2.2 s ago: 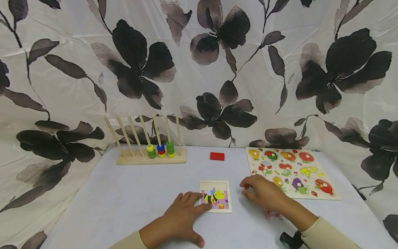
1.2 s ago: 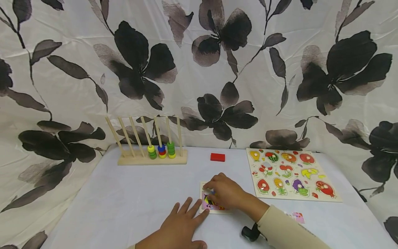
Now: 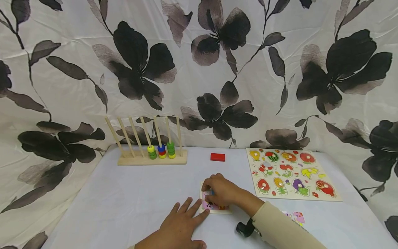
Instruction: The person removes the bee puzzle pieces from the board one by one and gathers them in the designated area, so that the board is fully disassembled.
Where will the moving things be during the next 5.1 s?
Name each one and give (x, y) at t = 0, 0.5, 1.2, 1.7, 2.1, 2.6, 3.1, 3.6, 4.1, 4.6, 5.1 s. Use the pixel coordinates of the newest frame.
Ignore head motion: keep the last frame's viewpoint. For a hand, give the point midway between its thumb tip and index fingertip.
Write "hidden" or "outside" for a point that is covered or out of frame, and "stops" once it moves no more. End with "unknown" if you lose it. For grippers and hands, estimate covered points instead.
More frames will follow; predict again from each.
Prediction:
pink puzzle piece with bee tail stripes: (206, 198) (207, 198) (207, 197) (207, 196) (207, 196) (207, 197) (207, 197) (208, 191) (220, 189) (241, 194) (257, 205)
right hand: (198, 195) (199, 194) (199, 191) (201, 191) (201, 191) (197, 191) (198, 191) (201, 183) (215, 183) (234, 187) (247, 199)

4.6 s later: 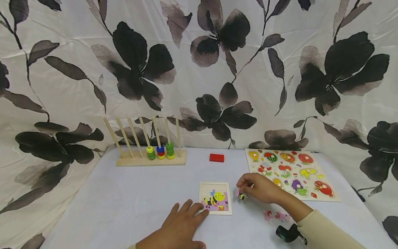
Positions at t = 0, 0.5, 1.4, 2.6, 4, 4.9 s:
pink puzzle piece with bee tail stripes: (240, 194) (256, 206) (271, 224) (273, 235) hidden hidden
right hand: (233, 188) (246, 199) (261, 218) (264, 227) (218, 193) (208, 195)

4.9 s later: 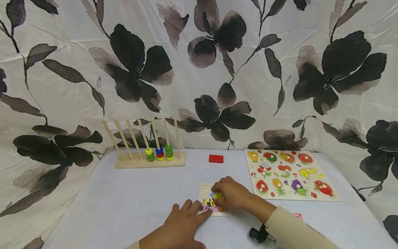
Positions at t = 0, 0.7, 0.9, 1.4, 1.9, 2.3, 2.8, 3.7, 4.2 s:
puzzle piece with blue wings and bee stripes: (213, 198) (213, 197) (213, 197) (214, 197) (219, 196) (237, 199) (255, 205) (278, 221) (288, 232)
right hand: (207, 196) (209, 193) (209, 192) (209, 192) (215, 189) (232, 191) (249, 197) (271, 212) (279, 220)

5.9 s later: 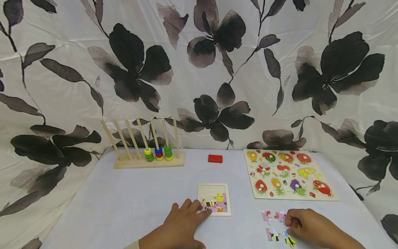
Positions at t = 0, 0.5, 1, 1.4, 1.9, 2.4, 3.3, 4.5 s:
right hand: (280, 228) (265, 210) (242, 198) (226, 196) (214, 198) (214, 198) (217, 196) (221, 194)

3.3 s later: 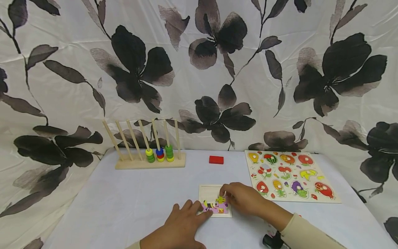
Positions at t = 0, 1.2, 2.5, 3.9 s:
puzzle piece with yellow bee face: (221, 199) (225, 198) (267, 206) (306, 234)
right hand: (218, 197) (222, 195) (264, 203) (300, 227)

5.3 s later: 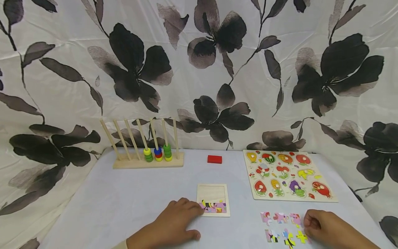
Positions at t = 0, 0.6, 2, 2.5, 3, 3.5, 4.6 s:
purple corner puzzle piece: (205, 206) (205, 206) (205, 206) (204, 207) (204, 206) (204, 207) (237, 209)
left hand: (197, 223) (193, 207) (194, 204) (194, 203) unknown
right hand: (297, 227) (264, 208) (200, 203) (200, 205) (199, 204) (200, 203) (231, 202)

